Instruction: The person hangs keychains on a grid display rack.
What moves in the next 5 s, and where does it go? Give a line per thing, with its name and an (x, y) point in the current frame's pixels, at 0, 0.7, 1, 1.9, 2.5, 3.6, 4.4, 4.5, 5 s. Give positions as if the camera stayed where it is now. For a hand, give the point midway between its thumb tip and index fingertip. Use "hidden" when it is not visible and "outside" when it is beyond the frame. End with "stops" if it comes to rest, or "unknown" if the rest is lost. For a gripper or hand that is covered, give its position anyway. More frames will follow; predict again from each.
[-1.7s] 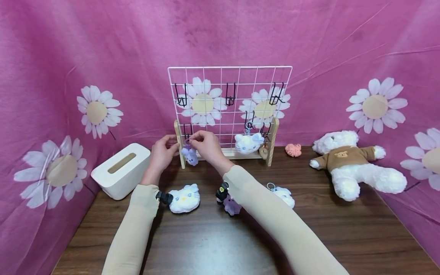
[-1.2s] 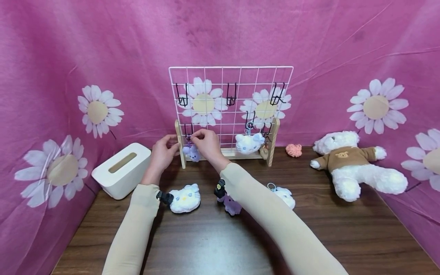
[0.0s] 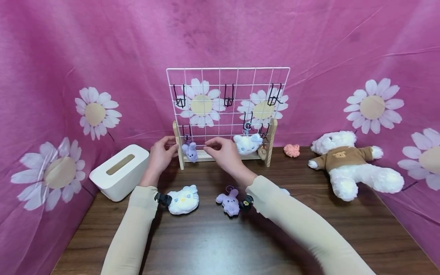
white plush cat keychain: (284, 192) (284, 192) (284, 192) (284, 192) (278, 206) (278, 204) (281, 200) (282, 199) (285, 191)
right hand: (208, 147) (245, 161) (261, 168) (275, 185) (275, 189) (277, 186) (278, 174) (279, 173) (281, 166)

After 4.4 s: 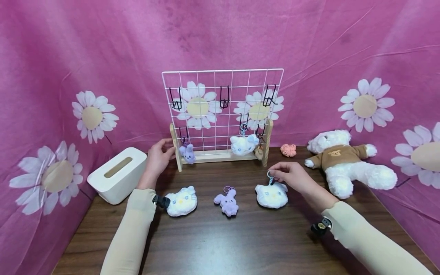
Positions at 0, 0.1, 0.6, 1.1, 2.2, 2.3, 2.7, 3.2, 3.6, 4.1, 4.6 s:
white plush cat keychain: (272, 196) (272, 194) (271, 185) (267, 173) (272, 150) (273, 149) (274, 141) (273, 134) (274, 131) (270, 130) (267, 129)
right hand: (275, 174) (275, 172) (278, 165) (275, 160) (281, 129) (281, 127) (284, 116) (286, 108) (287, 104) (284, 103) (281, 100)

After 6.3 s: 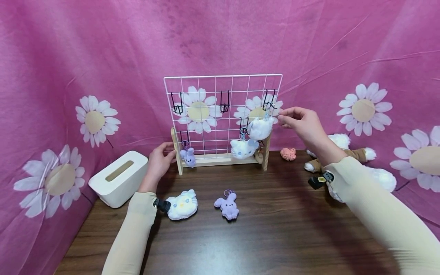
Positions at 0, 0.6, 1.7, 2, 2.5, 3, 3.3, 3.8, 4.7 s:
right hand: (284, 114) (272, 139) (241, 176) (235, 182) (232, 191) (231, 194) stops

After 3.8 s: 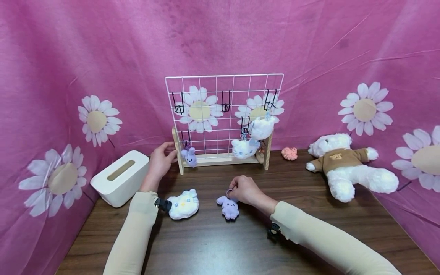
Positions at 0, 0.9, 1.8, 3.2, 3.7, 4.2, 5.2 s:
purple long-eared bunny keychain: (229, 208) (230, 208) (229, 207) (228, 183) (228, 168) (229, 150) (228, 130)
right hand: (233, 195) (235, 194) (235, 188) (234, 169) (233, 151) (235, 129) (234, 107)

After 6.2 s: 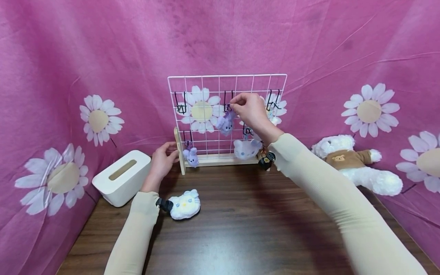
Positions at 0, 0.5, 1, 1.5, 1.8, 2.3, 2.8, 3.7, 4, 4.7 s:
right hand: (235, 104) (235, 103) (236, 104) (238, 112) (234, 122) (218, 142) (200, 161) (188, 189) (188, 193) (191, 196)

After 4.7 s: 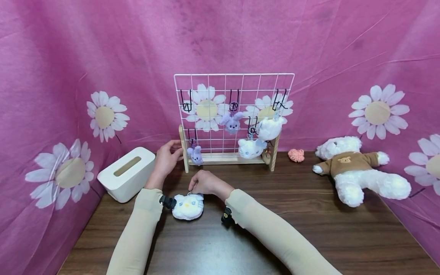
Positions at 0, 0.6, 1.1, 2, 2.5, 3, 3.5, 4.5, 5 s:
white plush cat keychain: (188, 206) (188, 207) (188, 206) (190, 202) (192, 195) (194, 185) (195, 173) (194, 154) (187, 145)
right hand: (195, 194) (195, 194) (196, 190) (198, 181) (195, 174) (195, 168) (194, 160) (192, 133) (187, 121)

